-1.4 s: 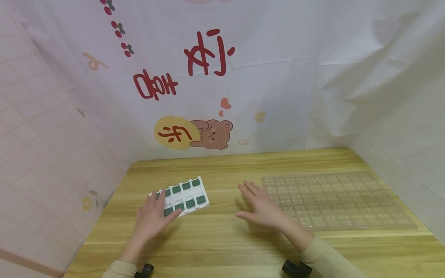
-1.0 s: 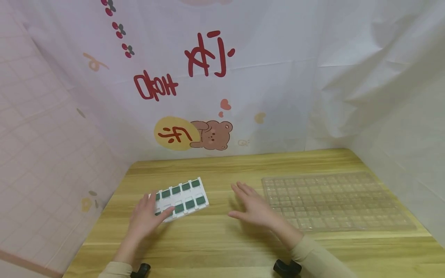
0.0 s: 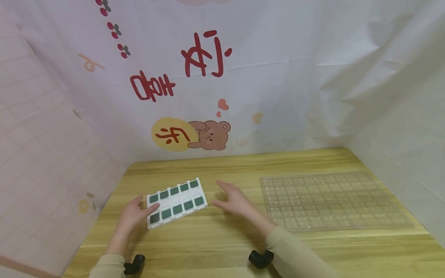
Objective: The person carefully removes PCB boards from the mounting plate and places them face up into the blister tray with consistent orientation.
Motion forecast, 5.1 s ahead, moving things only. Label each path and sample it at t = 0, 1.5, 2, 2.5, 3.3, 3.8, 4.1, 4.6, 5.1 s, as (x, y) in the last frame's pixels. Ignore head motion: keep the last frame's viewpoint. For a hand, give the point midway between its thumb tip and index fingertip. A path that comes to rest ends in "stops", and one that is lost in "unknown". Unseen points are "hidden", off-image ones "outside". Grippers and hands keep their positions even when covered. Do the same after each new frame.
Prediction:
white mounting plate: (177, 202) (177, 202) (180, 203) (182, 204) (187, 204) (194, 204) (197, 205) (202, 205) (208, 204)
small green PCB board: (193, 184) (194, 184) (198, 185) (200, 186) (206, 187) (213, 188) (217, 189) (222, 189) (227, 189)
small green PCB board: (199, 201) (199, 201) (202, 203) (204, 205) (210, 207) (217, 208) (220, 210) (226, 210) (231, 209)
left hand: (149, 202) (148, 206) (152, 206) (153, 206) (159, 206) (166, 205) (169, 205) (175, 204) (180, 203)
right hand: (215, 192) (202, 187) (203, 190) (207, 193) (213, 195) (220, 196) (223, 197) (229, 198) (235, 197)

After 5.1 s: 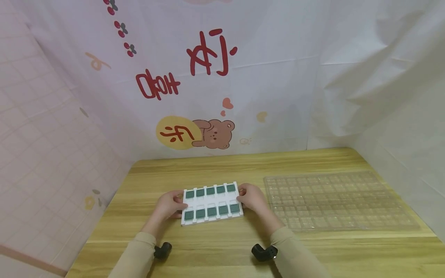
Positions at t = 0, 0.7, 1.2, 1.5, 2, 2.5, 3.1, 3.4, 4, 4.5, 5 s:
white mounting plate: (211, 202) (218, 202) (221, 202) (222, 202) (224, 201) (226, 202) stops
small green PCB board: (231, 188) (237, 187) (240, 188) (242, 188) (244, 188) (247, 189) stops
small green PCB board: (234, 208) (241, 208) (244, 208) (245, 209) (247, 209) (250, 210) stops
left hand: (184, 201) (190, 200) (194, 199) (195, 199) (198, 198) (201, 198) (203, 198) (202, 198) (201, 194) (202, 191) (207, 193)
right hand: (239, 196) (244, 195) (248, 193) (249, 193) (252, 194) (255, 194) (257, 198) (256, 194) (257, 183) (254, 182) (253, 183)

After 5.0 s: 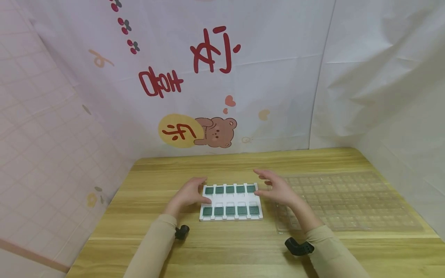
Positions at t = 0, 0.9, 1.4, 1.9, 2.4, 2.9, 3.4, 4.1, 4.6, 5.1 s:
small green PCB board: (251, 188) (251, 188) (251, 188) (251, 188) (251, 188) (251, 188) (251, 188) (251, 188) (252, 186) (261, 183)
right hand: (255, 182) (255, 183) (254, 183) (253, 186) (251, 189) (251, 191) (250, 192) (251, 192) (251, 188) (260, 185)

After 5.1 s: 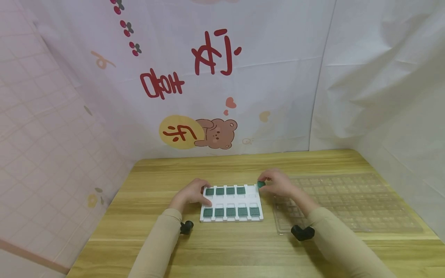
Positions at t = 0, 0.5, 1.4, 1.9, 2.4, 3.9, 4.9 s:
small green PCB board: (261, 184) (272, 181) stops
right hand: (261, 186) (271, 183) (274, 183) (275, 183) (274, 183) (272, 179) (264, 185)

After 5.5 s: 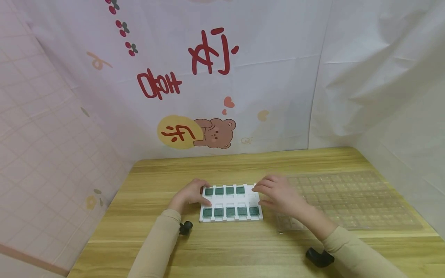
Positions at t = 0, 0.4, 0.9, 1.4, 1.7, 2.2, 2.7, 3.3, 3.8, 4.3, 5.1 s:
small green PCB board: (254, 211) (254, 211) (254, 211) (254, 211) (254, 211) (254, 210) (254, 211) (254, 210) (254, 210) (255, 210) (262, 206)
right hand: (257, 198) (255, 206) (255, 212) (255, 214) (254, 215) (254, 215) (255, 214) (254, 214) (255, 214) (255, 214) (262, 209)

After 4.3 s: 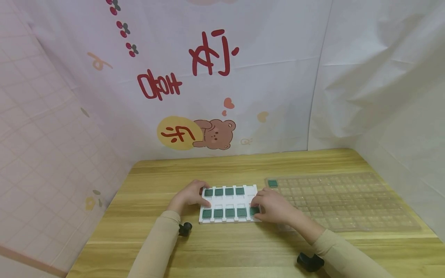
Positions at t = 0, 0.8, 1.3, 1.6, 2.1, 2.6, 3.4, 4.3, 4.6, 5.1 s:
small green PCB board: (254, 211) (261, 207) (270, 201) (275, 194) (280, 185) (282, 182) stops
right hand: (254, 215) (262, 210) (270, 203) (275, 196) (280, 188) (282, 185) stops

